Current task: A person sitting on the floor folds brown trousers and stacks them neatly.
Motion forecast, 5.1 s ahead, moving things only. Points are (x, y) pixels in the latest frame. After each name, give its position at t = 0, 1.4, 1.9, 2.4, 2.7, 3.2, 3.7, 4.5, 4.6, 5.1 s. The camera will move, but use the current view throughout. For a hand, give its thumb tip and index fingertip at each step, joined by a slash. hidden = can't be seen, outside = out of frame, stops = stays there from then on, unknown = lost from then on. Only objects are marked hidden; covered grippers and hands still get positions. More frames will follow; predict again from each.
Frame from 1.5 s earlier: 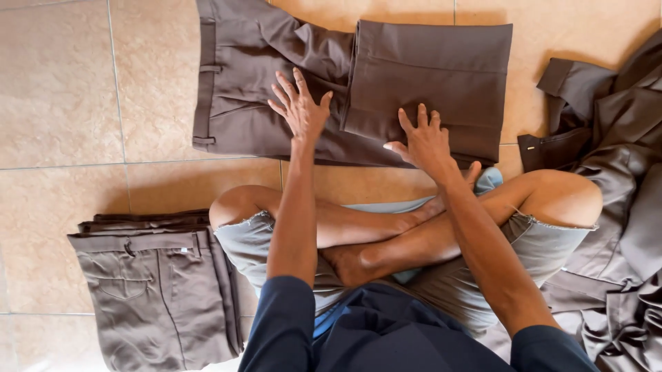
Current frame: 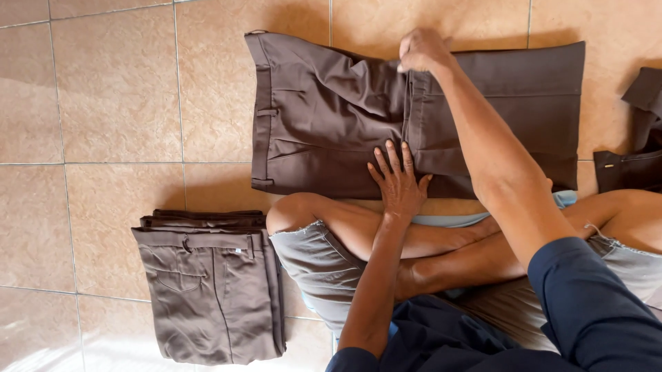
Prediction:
brown trousers: (414, 119) (415, 122) (406, 122) (407, 125) (409, 128) (427, 134) (410, 146) (340, 123) (349, 118) (387, 132)
left hand: (430, 176)/(403, 144) (435, 177)/(408, 146) (434, 171)/(403, 145) (426, 154)/(410, 149) (395, 140)/(381, 116) (437, 172)/(424, 149) (424, 180)/(424, 166) (347, 194)/(355, 183) (375, 170)/(374, 174) (388, 176)/(380, 179)

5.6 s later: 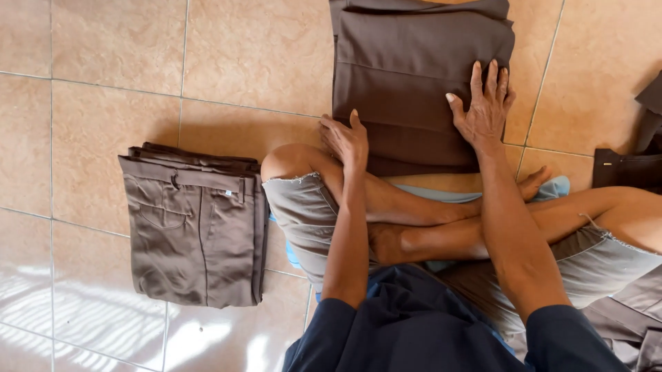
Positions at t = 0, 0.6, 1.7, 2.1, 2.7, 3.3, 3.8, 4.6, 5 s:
brown trousers: (419, 85) (413, 86) (426, 84) (430, 83) (447, 57) (458, 70) (471, 71) stops
left hand: (354, 115)/(332, 119) (351, 114)/(332, 120) (435, 179)/(441, 155) (376, 113)/(347, 114) (409, 135)/(406, 136) (447, 178)/(452, 180) (404, 135)/(392, 126) (390, 132)/(386, 132) (387, 126)/(390, 124)
right hand: (451, 96)/(478, 64) (463, 85)/(490, 58) (506, 123)/(493, 125) (473, 126)/(480, 135) (529, 99)/(535, 112) (536, 86)/(558, 74) (543, 112)/(568, 95) (518, 154)/(542, 144) (548, 152)/(549, 150)

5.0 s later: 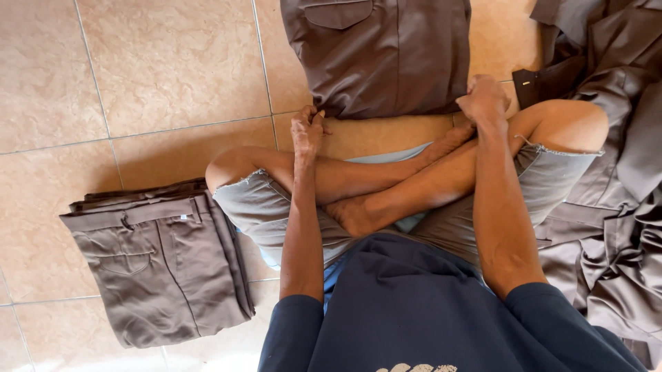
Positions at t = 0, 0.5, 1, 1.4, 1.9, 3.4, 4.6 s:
brown trousers: (381, 43) (382, 44) (379, 46) (380, 44) (351, 50) (354, 50) (354, 64)
left hand: (317, 112)/(320, 111) (318, 118)/(318, 112) (320, 113)/(314, 113) (328, 124)/(321, 120) (262, 104)/(262, 109) (306, 106)/(302, 117) (301, 105)/(286, 110)
right hand: (471, 98)/(471, 96) (477, 83)/(478, 79) (467, 66)/(483, 66) (458, 76)/(471, 70) (439, 28)/(444, 32) (437, 23)/(447, 3) (432, 78)/(446, 74)

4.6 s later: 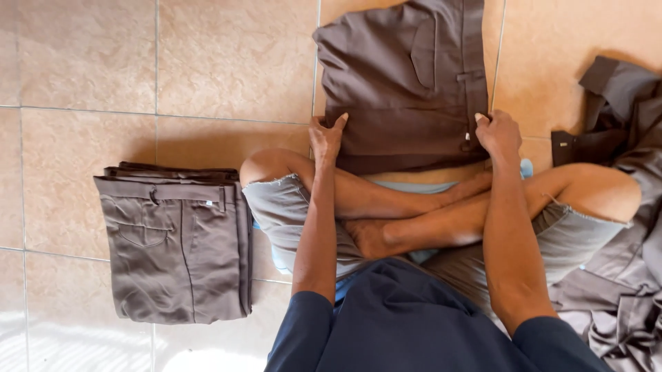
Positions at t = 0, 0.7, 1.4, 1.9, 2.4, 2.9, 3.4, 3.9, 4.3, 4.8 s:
brown trousers: (403, 88) (414, 94) (402, 93) (400, 87) (419, 88) (406, 94) (406, 91) stops
left hand: (344, 116)/(329, 118) (345, 91)/(327, 90) (335, 50)/(322, 45) (308, 9)/(304, 7) (362, 53)/(336, 25) (343, 93)/(317, 79) (346, 101)/(328, 96) (358, 100)/(334, 79) (348, 108)/(327, 107) (349, 104)/(331, 100)
right hand: (477, 115)/(490, 114) (362, 135)/(368, 101) (348, 156)/(346, 127) (348, 157)/(347, 124) (411, 108)/(423, 88) (478, 98)/(510, 94) (483, 96)/(488, 97) (479, 95)/(494, 95) stops

